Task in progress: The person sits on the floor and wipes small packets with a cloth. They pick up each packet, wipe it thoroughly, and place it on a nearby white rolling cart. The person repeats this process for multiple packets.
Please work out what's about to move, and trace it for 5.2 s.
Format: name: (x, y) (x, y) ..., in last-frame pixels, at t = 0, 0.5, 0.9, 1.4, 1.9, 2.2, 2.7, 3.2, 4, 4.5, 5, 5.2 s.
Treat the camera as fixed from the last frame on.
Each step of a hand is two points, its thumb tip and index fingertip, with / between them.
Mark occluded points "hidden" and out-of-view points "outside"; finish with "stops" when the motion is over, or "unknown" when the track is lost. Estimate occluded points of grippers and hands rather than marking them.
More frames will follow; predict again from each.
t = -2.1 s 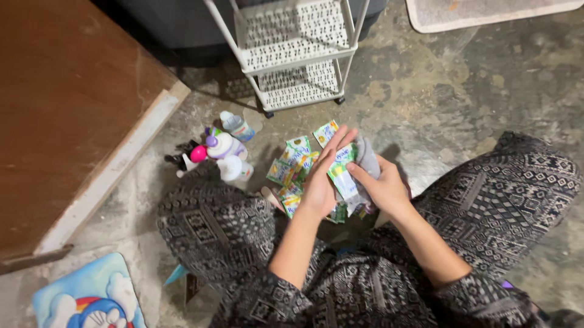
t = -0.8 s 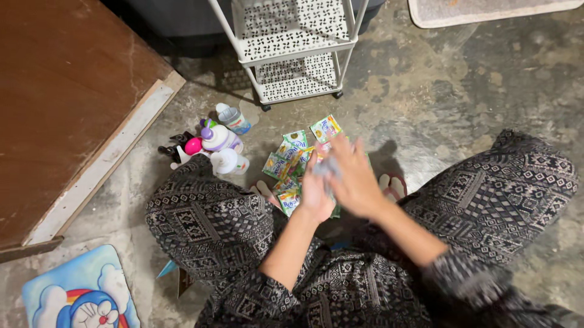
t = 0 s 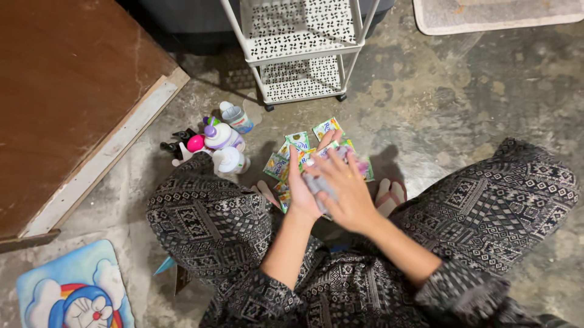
gray and pink cloth: (319, 185) (342, 143) (345, 160) (369, 96) (349, 26) (348, 28) (339, 22) (325, 87) (356, 196) (363, 189) (370, 127) (352, 139)
green and white Royale sachet: (318, 157) (327, 170) (323, 143) (315, 84) hidden hidden hidden hidden hidden hidden hidden hidden
green and white Royale sachet: hidden hidden hidden hidden hidden hidden hidden hidden (319, 158) (319, 154) (345, 139) (337, 150)
left hand: (291, 146)/(331, 132) (294, 148)/(326, 130) (293, 147)/(322, 122) (301, 85)/(284, 46) unknown
right hand: (324, 181)/(320, 154) (347, 145)/(341, 124) (349, 164)/(342, 151) (343, 86)/(351, 95) (339, 22)/(339, 4) (335, 25)/(340, 8) (323, 18)/(326, 6) (320, 62)/(316, 47) (355, 195)/(363, 198) (364, 185)/(370, 188) (360, 145)/(364, 127) (343, 156)/(353, 120)

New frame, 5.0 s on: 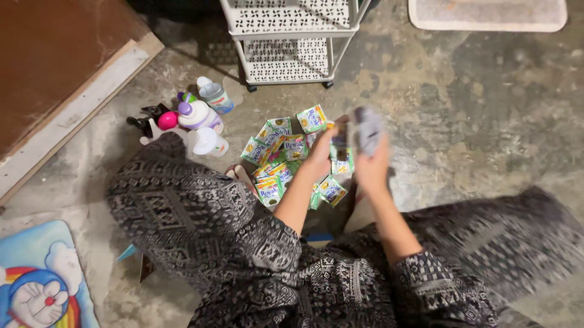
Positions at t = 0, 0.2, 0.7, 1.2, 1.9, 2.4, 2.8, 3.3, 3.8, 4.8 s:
gray and pink cloth: (366, 131) (351, 148) (305, 209) (308, 205) (319, 182) (346, 191) (414, 164) (333, 147) (304, 188) (322, 162)
green and white Royale sachet: (335, 138) (331, 157) (325, 157) (322, 166) (308, 153) (310, 159) (334, 166) (325, 159) (315, 152) (303, 160)
left hand: (332, 132)/(344, 122) (304, 121)/(352, 110) (300, 135)/(342, 116) (305, 154)/(326, 130) (287, 137)/(322, 123) (289, 148)/(315, 117) (320, 158)/(335, 134) (289, 140)/(333, 131) (260, 142)/(316, 119) (263, 139)/(326, 131)
right hand: (353, 150)/(360, 130) (339, 167)/(353, 125) (310, 214)/(332, 156) (299, 221)/(298, 173) (314, 196)/(332, 152) (392, 179)/(360, 160) (439, 172)/(419, 146) (321, 170)/(342, 126) (310, 200)/(325, 152) (320, 177)/(332, 132)

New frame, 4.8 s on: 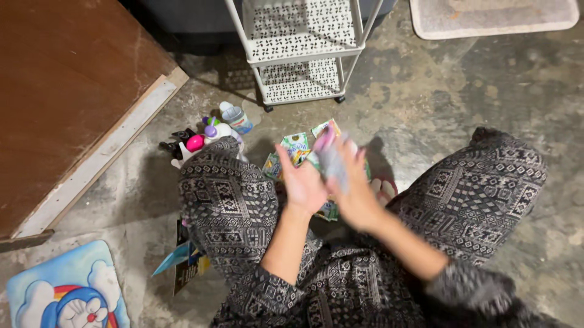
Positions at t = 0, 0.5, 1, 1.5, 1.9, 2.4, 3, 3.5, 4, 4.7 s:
gray and pink cloth: (330, 159) (319, 185) (378, 147) (372, 149) (385, 114) (323, 25) (304, 33) (302, 32) (305, 50) (337, 179)
green and white Royale sachet: (315, 160) (335, 149) (331, 155) (342, 150) (320, 101) hidden hidden hidden hidden hidden
left hand: (278, 145)/(334, 135) (279, 144)/(333, 130) (279, 142)/(335, 128) (325, 152)/(333, 136) (315, 118)/(311, 107) unknown
right hand: (329, 172)/(338, 133) (319, 201)/(325, 159) (365, 156)/(359, 145) (358, 150)/(358, 149) (379, 94)/(377, 98) (321, 4)/(323, 2) (300, 18)/(305, 21) (297, 19)/(302, 13) (302, 49)/(305, 47) (338, 185)/(345, 182)

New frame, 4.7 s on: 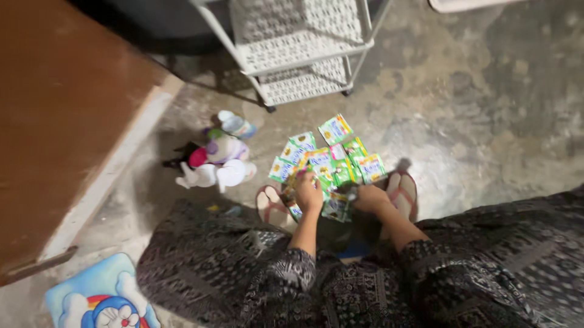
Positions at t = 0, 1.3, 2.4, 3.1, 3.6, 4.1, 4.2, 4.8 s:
gray and pink cloth: (351, 194) (323, 216) (351, 205) (345, 174) (362, 160) (387, 185) (385, 190) (330, 232)
green and white Royale sachet: hidden (349, 170) hidden (329, 200) (333, 201) (355, 192) (351, 195) (349, 217)
left hand: (318, 179)/(312, 175) (326, 180)/(346, 164) (323, 181)/(338, 157) (320, 189)/(340, 172) (296, 190)/(335, 165) (341, 193)/(320, 160) (336, 189)/(341, 161) (314, 191)/(336, 165)
right hand: (352, 202)/(360, 196) (322, 237)/(322, 193) (362, 220)/(377, 185) (333, 202)/(343, 162) (361, 176)/(369, 148) (363, 190)/(365, 170) (363, 191)/(364, 168) (338, 234)/(339, 196)

